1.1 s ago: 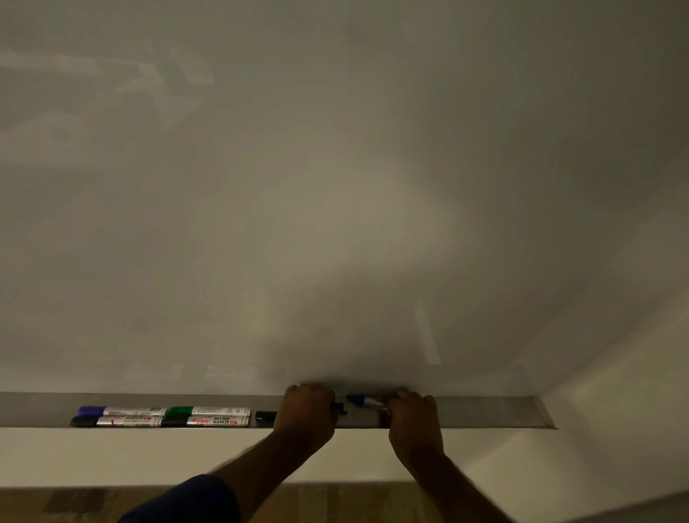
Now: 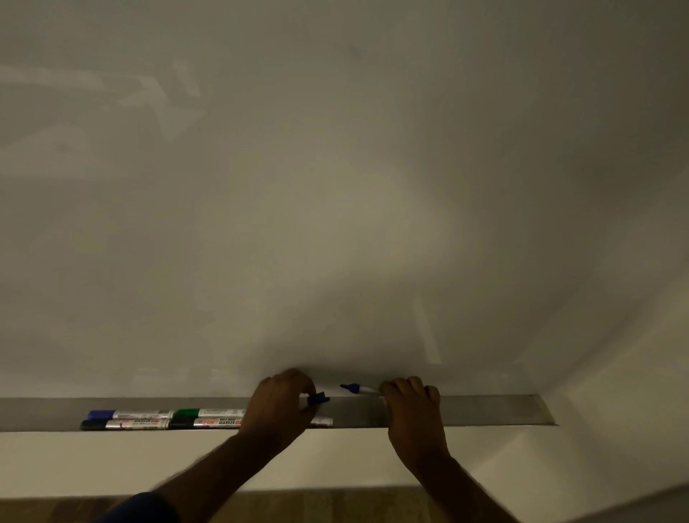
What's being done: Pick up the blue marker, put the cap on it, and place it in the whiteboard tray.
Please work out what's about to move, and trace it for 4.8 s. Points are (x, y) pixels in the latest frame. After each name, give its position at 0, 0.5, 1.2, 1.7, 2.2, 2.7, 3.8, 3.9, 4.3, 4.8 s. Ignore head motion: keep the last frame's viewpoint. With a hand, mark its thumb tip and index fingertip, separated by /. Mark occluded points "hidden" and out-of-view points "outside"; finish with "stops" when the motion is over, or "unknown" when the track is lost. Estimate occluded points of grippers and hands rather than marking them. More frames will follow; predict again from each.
blue marker with white barrel: (371, 391) (346, 316) (337, 294) (325, 303) (325, 302) (321, 347) (310, 412) (308, 412) (297, 413) (289, 414)
blue marker cap: (317, 399) (281, 316) (295, 293) (291, 301) (296, 300) (293, 343) (286, 410) (284, 412) (273, 412) (265, 413)
left hand: (324, 402)/(319, 395) (267, 316)/(275, 307) (272, 281)/(282, 303) (276, 266)/(275, 316) (278, 267)/(281, 313) (275, 335)/(278, 355) (264, 414)/(273, 408) (261, 413)/(271, 407) (226, 410)/(244, 395) (223, 414)/(234, 399)
right hand: (395, 420)/(383, 399) (373, 327)/(362, 306) (373, 302)/(357, 280) (342, 304)/(333, 289) (333, 303)/(331, 298) (337, 352)/(330, 338) (327, 413)/(311, 408) (325, 412)/(310, 409) (312, 410)/(299, 405) (301, 413)/(293, 403)

